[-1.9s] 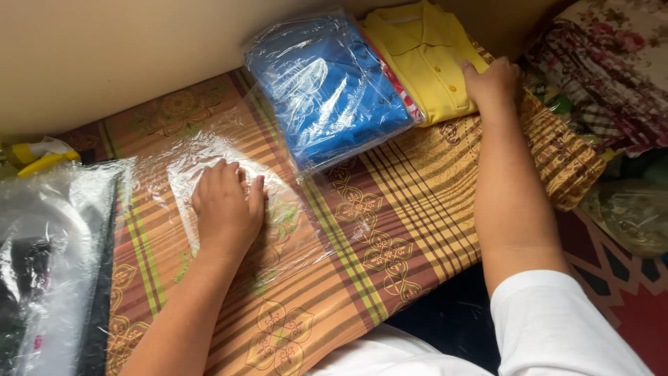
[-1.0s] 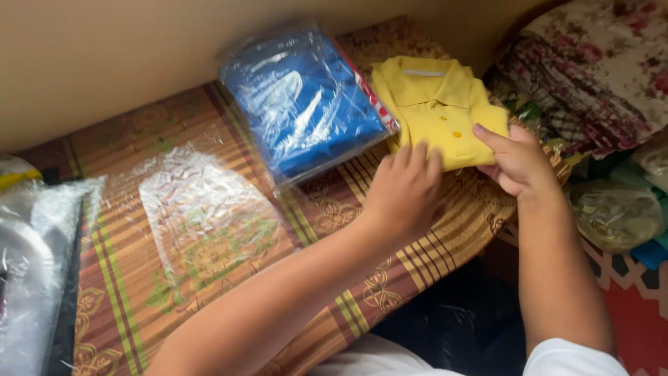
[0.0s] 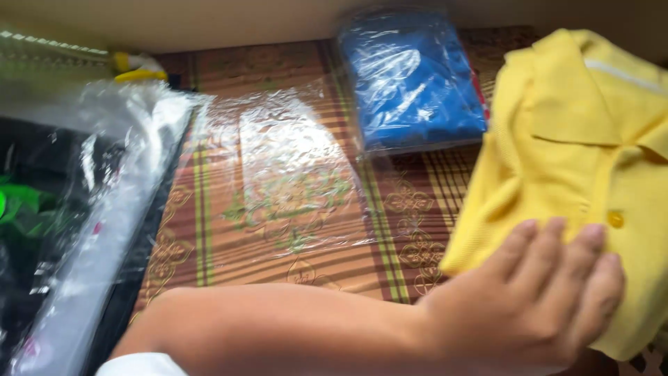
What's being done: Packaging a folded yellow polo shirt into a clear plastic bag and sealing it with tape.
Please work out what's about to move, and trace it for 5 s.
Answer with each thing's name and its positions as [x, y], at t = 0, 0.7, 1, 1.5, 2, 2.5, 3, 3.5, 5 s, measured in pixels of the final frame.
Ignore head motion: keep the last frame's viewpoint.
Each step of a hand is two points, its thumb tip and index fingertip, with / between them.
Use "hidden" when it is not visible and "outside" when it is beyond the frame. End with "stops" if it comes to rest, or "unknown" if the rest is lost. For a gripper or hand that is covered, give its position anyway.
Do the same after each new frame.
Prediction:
yellow polo shirt: [569, 188] [261, 173] [262, 180] [262, 180] [262, 180] [262, 180] [262, 180] [262, 180] [260, 153]
stack of bagged shirts, blue on top: [412, 81] [412, 81] [412, 81] [435, 93] [430, 94] [482, 89] [529, 93] [510, 90] [510, 90]
left hand: [597, 287]/[603, 245] [293, 279]/[254, 215] [295, 277]/[259, 220] [295, 278]/[261, 221] [296, 278]/[262, 221] [296, 278]/[263, 220] [292, 278]/[260, 223] [220, 201]/[192, 191] [277, 201]/[271, 190]
right hand: [425, 133]/[414, 135] [312, 102]/[303, 95] [343, 51]/[341, 50] [356, 90]/[366, 81] [380, 100]/[379, 91] [450, 120]/[420, 89] [489, 117]/[451, 81] [319, 137]/[319, 123] [313, 122]/[312, 100]

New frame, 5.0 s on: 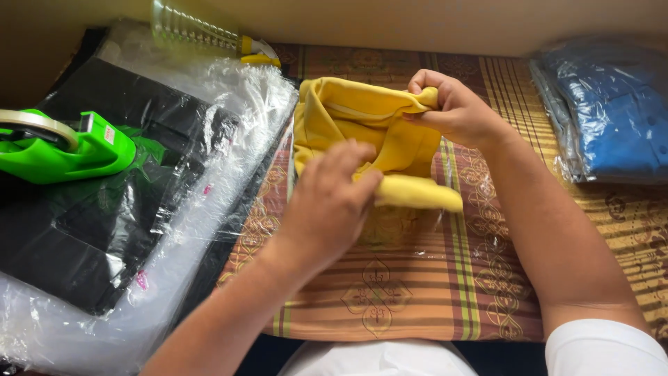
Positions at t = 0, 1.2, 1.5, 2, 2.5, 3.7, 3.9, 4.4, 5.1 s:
yellow polo shirt: [371, 141] [540, 115] [544, 111] [561, 110] [563, 107] [573, 153] [587, 143] [564, 162] [523, 178]
clear plastic bag: [371, 214] [383, 175] [364, 167] [371, 162] [374, 159] [377, 156] [377, 158] [387, 154] [388, 156]
left hand: [377, 188]/[373, 178] [367, 187]/[333, 143] [343, 178]/[325, 120] [453, 168]/[445, 174] [471, 188]/[456, 187] [459, 175]/[455, 183] [458, 171]/[453, 181] [457, 148]/[456, 153] [476, 123]/[469, 135]
right hand: [411, 121]/[416, 100] [573, 128]/[585, 102] [576, 122]/[590, 95] [595, 119]/[609, 96] [595, 115]/[611, 92] [617, 166]/[623, 131] [640, 162]/[653, 127] [631, 176]/[634, 140] [591, 180]/[588, 144]

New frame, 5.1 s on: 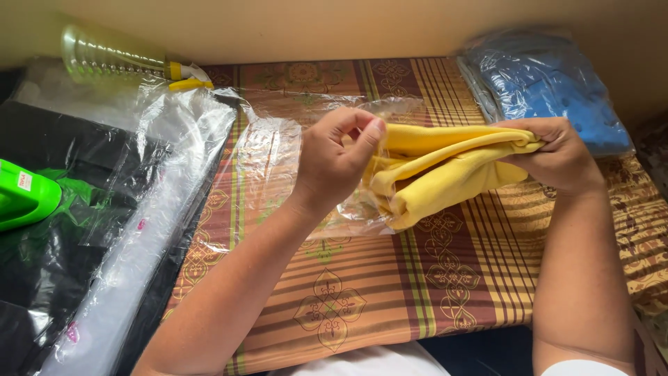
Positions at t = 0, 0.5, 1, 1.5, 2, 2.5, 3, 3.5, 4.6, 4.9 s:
yellow polo shirt: [444, 167] [426, 139] [336, 140] [356, 151] [355, 142] [356, 148] [357, 175] [345, 180] [367, 205] [369, 199]
clear plastic bag: [303, 167] [305, 168] [315, 151] [325, 154] [325, 149] [330, 156] [324, 176] [306, 176] [346, 175] [348, 169]
left hand: [379, 124]/[377, 136] [382, 131]/[381, 140] [414, 154]/[413, 151] [351, 138]/[346, 132] [368, 142]/[350, 138] [395, 155]/[361, 156] [405, 238]/[362, 178] [391, 271]/[377, 193] [334, 188]/[302, 147] [315, 252]/[287, 265]
right hand: [505, 160]/[496, 128] [473, 145]/[470, 115] [400, 163]/[394, 154] [392, 171]/[388, 151] [389, 167]/[393, 123] [393, 167]/[417, 101] [438, 166]/[424, 146] [381, 115]/[376, 101] [373, 157]/[369, 125] [443, 179]/[449, 158]

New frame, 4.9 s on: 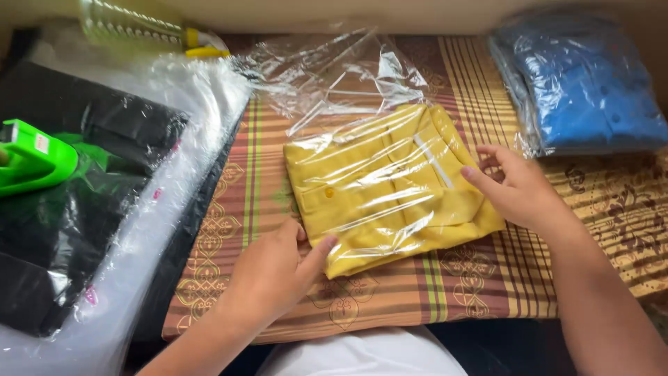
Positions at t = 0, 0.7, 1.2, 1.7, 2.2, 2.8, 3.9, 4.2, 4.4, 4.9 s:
yellow polo shirt: [388, 190] [388, 198] [380, 184] [375, 138] [362, 135] [372, 170] [372, 170] [372, 170] [372, 170] [376, 174]
clear plastic bag: [367, 157] [375, 161] [367, 151] [367, 111] [367, 130] [370, 196] [370, 196] [370, 196] [370, 196] [375, 203]
left hand: [330, 241]/[300, 252] [307, 258]/[277, 190] [284, 229]/[262, 178] [284, 191]/[273, 195] [218, 165]/[196, 195] [358, 187]/[348, 135] [361, 156]/[335, 114] [361, 156]/[340, 117] [364, 151]/[338, 109] [298, 197]/[278, 217]
right hand: [468, 174]/[476, 151] [469, 286]/[465, 200] [460, 244]/[473, 182] [455, 188]/[462, 211] [545, 170]/[557, 214] [416, 168]/[407, 145] [382, 154]/[401, 107] [383, 155]/[399, 109] [383, 154]/[400, 108] [449, 178]/[473, 160]

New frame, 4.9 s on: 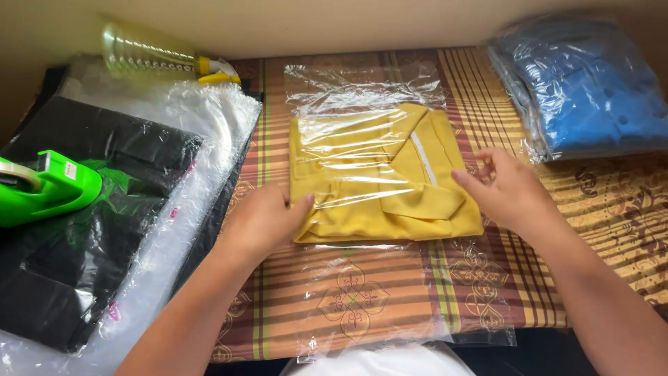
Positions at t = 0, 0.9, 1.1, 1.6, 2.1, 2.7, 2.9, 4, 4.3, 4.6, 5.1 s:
yellow polo shirt: [381, 175] [376, 173] [376, 137] [379, 90] [377, 164] [377, 164] [377, 164] [377, 169] [367, 109] [363, 97] [365, 101]
clear plastic bag: [381, 204] [378, 194] [378, 164] [390, 125] [384, 228] [384, 228] [384, 228] [382, 226] [363, 181] [360, 167] [360, 165]
left hand: [306, 201]/[288, 222] [319, 219]/[320, 227] [315, 170]/[312, 173] [304, 82]/[296, 105] [315, 194]/[286, 199] [373, 151]/[362, 126] [373, 147]/[361, 123] [312, 184]/[296, 180] [302, 117]/[276, 94] [338, 147]/[322, 111] [312, 137]/[299, 99]
right hand: [456, 177]/[480, 158] [452, 228]/[452, 210] [441, 187]/[443, 176] [538, 116]/[513, 92] [491, 224]/[489, 192] [375, 160]/[387, 124] [374, 156]/[387, 121] [447, 172]/[446, 156] [443, 114]/[471, 84] [383, 151]/[398, 106] [433, 119]/[448, 111]

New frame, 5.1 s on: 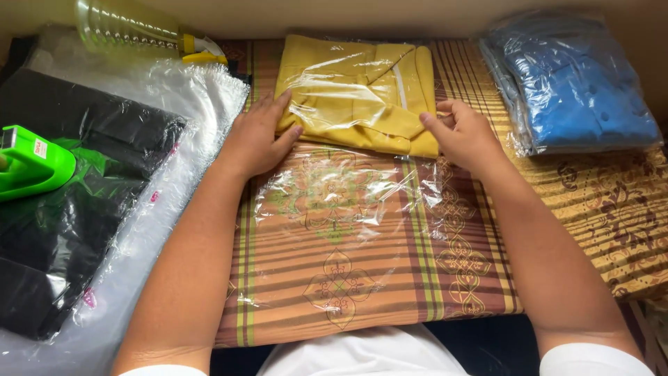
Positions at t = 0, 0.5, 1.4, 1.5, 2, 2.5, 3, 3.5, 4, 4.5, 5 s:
clear plastic bag: [350, 162] [350, 169] [349, 168] [349, 168] [349, 168] [349, 168] [348, 168] [348, 172] [350, 176] stops
left hand: [301, 131]/[289, 91] [296, 168]/[270, 120] [228, 299]/[234, 298] [255, 250]/[254, 249] [341, 43]/[330, 26] [342, 55]/[331, 37] [303, 131]/[260, 96] [286, 128]/[274, 132] [286, 146]/[276, 147] [284, 156]/[273, 155] [279, 159]/[276, 155]
right hand: [425, 118]/[440, 111] [441, 130]/[437, 134] [511, 312]/[516, 253] [525, 271]/[523, 220] [367, 51]/[376, 40] [355, 60]/[369, 50] [415, 136]/[432, 122] [427, 132]/[427, 138] [424, 155]/[427, 147] [422, 159]/[425, 158] [425, 168]/[426, 159]

